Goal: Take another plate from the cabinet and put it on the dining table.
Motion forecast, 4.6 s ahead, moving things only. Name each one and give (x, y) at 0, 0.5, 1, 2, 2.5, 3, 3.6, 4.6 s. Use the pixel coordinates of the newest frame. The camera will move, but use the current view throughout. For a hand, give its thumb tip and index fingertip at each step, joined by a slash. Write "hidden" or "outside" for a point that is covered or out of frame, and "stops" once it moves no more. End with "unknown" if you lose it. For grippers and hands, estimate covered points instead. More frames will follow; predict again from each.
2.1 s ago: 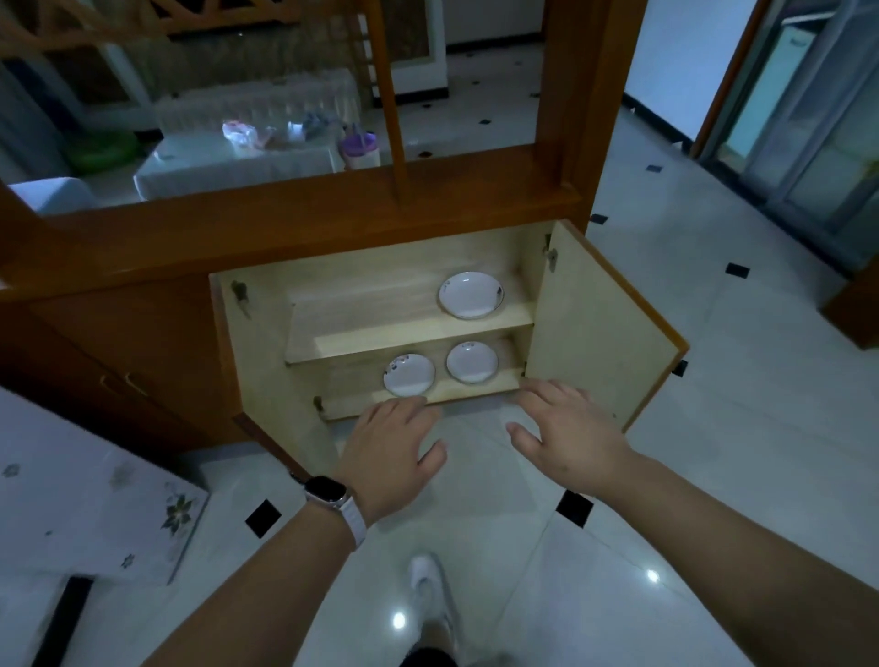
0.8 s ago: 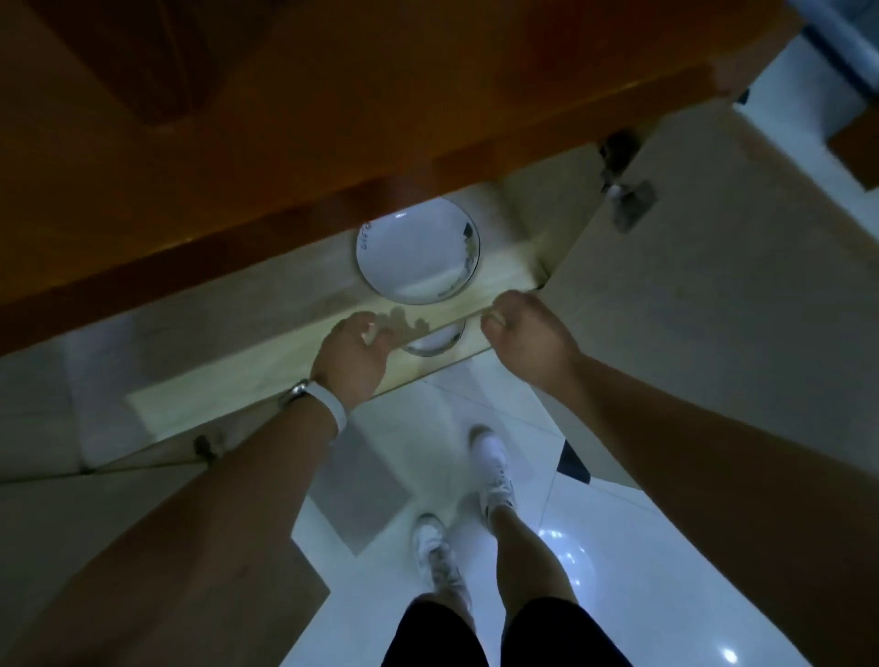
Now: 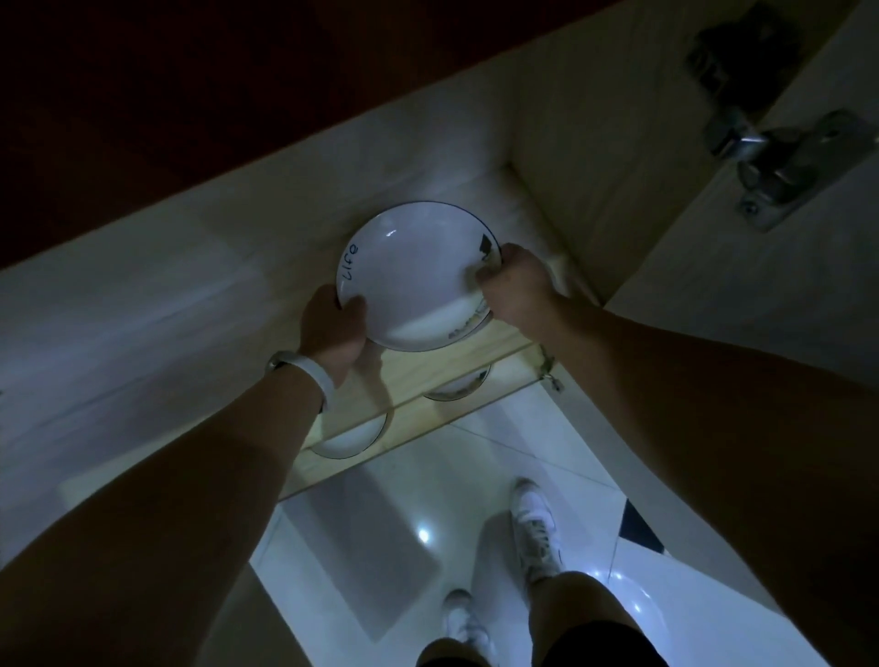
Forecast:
white plate with cartoon rim: (418, 275) (427, 309) (431, 563) hidden hidden hidden hidden hidden
left hand: (358, 300)/(360, 302) (356, 339)/(362, 323) (261, 552)/(308, 511) unknown
right hand: (482, 270)/(486, 272) (506, 305)/(501, 312) (632, 597)/(571, 603) unknown

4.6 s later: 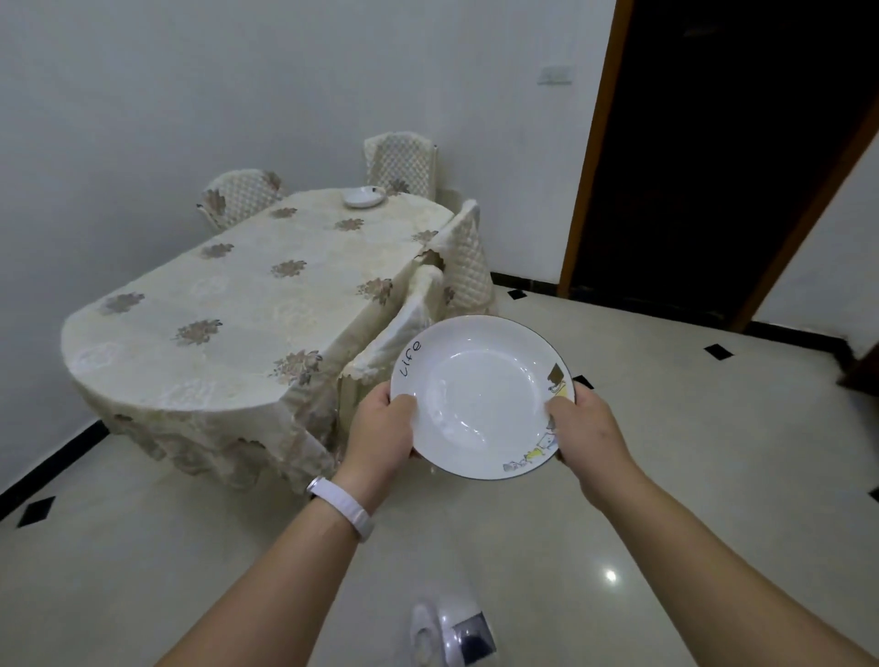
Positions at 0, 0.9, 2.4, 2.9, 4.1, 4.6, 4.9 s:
white plate with cartoon rim: (482, 396) (476, 234) (460, 175) (407, 184) (391, 233) stops
left hand: (408, 406)/(425, 401) (435, 231)/(446, 233) (439, 183)/(443, 184) (388, 195)/(393, 195) (380, 243)/(381, 247) (379, 223)/(370, 228) (391, 219)/(378, 228)
right hand: (554, 412)/(541, 407) (518, 244)/(506, 240) (486, 173)/(479, 175) (428, 178)/(426, 180) (403, 225)/(405, 227) (398, 204)/(391, 207) (392, 198)/(382, 210)

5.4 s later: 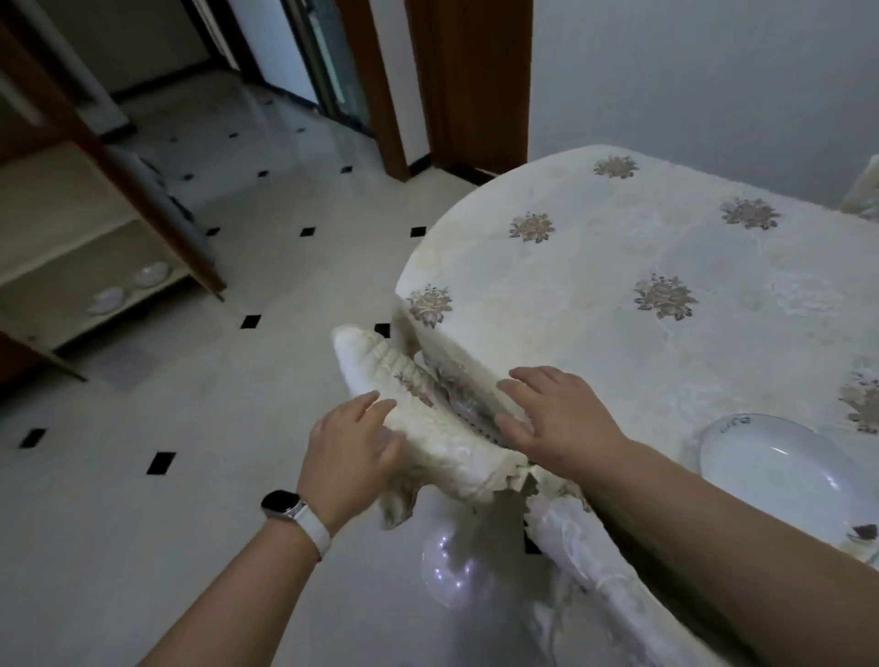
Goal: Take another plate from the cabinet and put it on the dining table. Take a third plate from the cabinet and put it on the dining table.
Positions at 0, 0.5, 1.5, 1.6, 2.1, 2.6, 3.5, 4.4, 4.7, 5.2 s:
left hand: (399, 434)/(391, 407) (101, 535)/(112, 505) outside outside outside outside outside outside outside (57, 279)/(61, 286)
right hand: (503, 418)/(505, 396) (179, 489)/(198, 448) (43, 332)/(68, 324) (38, 315)/(63, 308) outside/(7, 286) outside outside outside outside/(4, 206) (81, 268)/(92, 269)

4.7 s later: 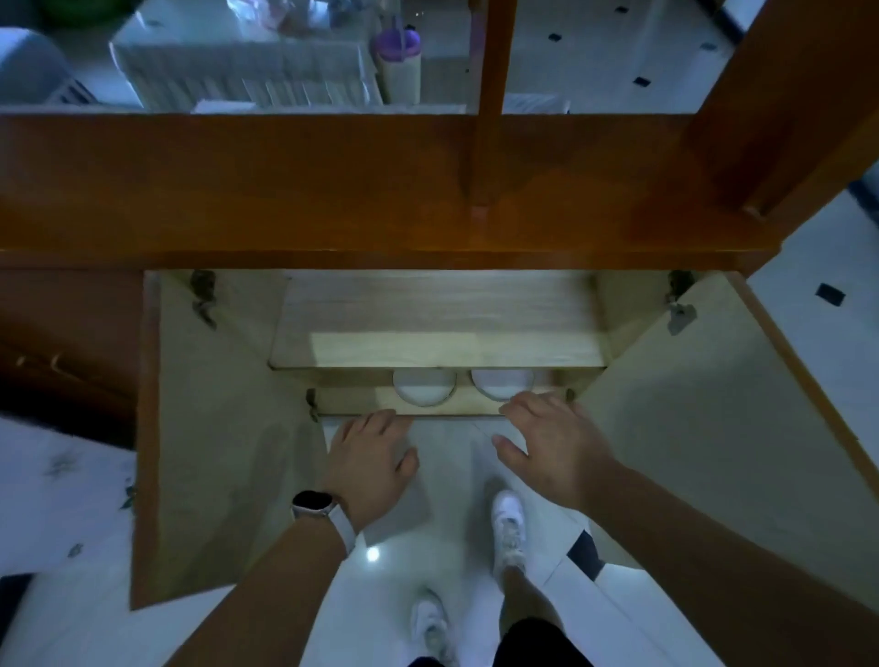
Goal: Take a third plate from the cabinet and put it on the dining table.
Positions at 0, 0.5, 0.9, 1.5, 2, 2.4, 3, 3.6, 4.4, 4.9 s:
white plate with cartoon rim: (424, 385) (424, 385) (424, 385) (425, 378) (424, 383) (433, 410) (433, 453) (509, 472) outside hidden
left hand: (410, 452)/(405, 429) (417, 416)/(409, 408) (407, 397)/(399, 396) (399, 383)/(402, 381) (397, 390)/(398, 384) (401, 417)/(402, 409) (385, 461)/(391, 451) (432, 468)/(443, 457) outside unknown
right hand: (497, 435)/(497, 405) (462, 412)/(470, 408) (455, 392)/(459, 389) (445, 374)/(448, 374) (446, 380)/(444, 378) (460, 407)/(455, 402) (476, 448)/(468, 445) (589, 483)/(573, 478) unknown

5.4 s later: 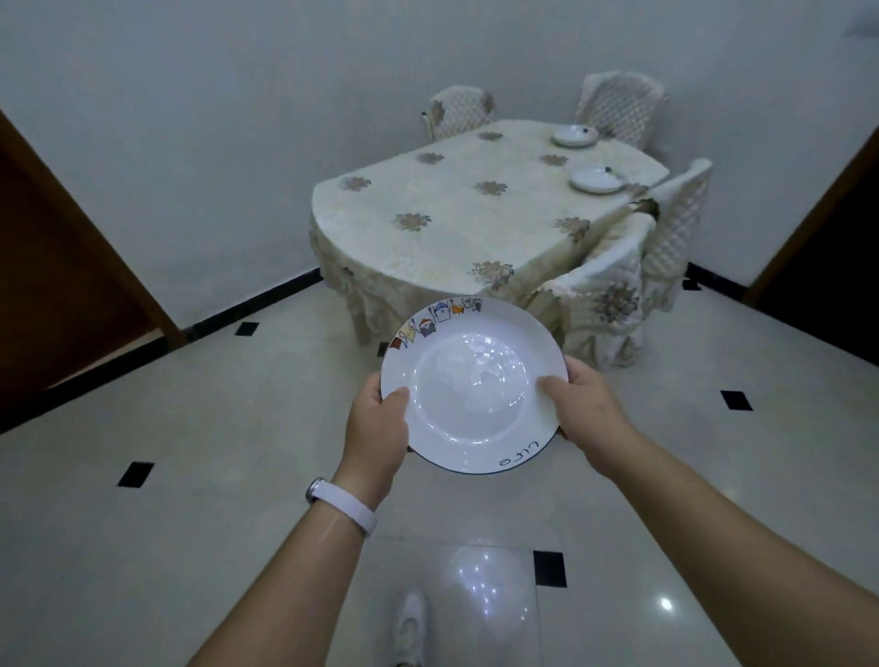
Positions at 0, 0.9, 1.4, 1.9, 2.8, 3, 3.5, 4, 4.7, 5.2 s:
white plate with cartoon rim: (474, 385) (537, 268) (638, 209) (618, 192) (540, 184) (526, 201) (519, 229) stops
left hand: (403, 394)/(418, 374) (490, 258)/(503, 244) (598, 202)/(611, 189) (584, 189)/(593, 179) (512, 186)/(518, 176) (501, 206)/(504, 197) (503, 234)/(498, 233) (503, 232)/(498, 233) (513, 218)/(496, 220) (527, 294)/(504, 306)
right hand: (546, 385)/(527, 375) (592, 282)/(579, 274) (689, 212)/(673, 205) (660, 191)/(645, 186) (567, 178)/(563, 177) (549, 194)/(544, 191) (540, 218)/(534, 218) (539, 216)/(538, 218) (527, 200)/(515, 205) (527, 255)/(508, 259)

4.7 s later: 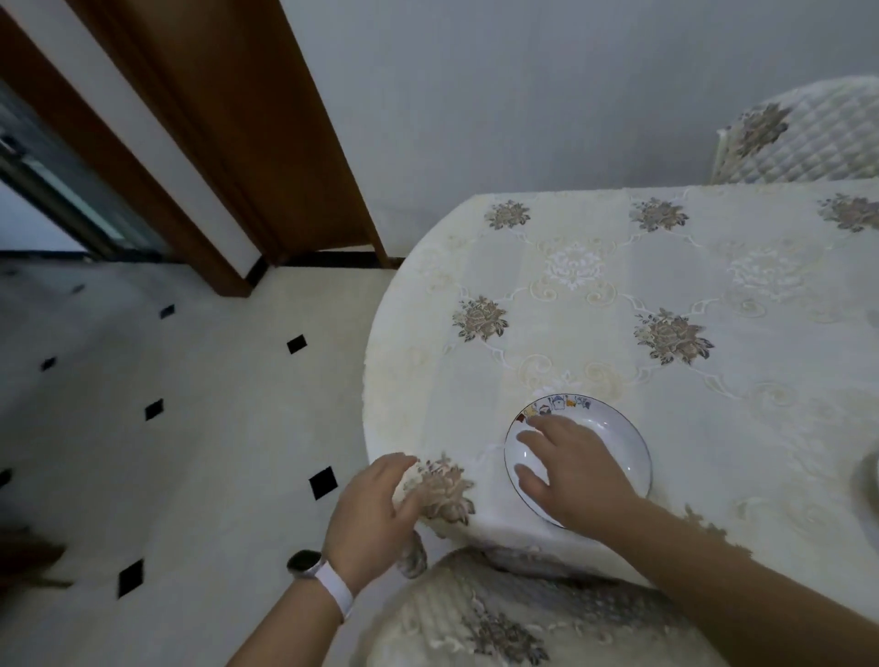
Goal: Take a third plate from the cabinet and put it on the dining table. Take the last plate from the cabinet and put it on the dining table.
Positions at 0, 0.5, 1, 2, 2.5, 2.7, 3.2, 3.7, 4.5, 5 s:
left hand: (421, 487)/(415, 458) (146, 662)/(157, 623) outside outside outside outside outside outside outside outside
right hand: (523, 468)/(525, 447) (254, 599)/(273, 560) outside outside outside outside outside outside outside outside

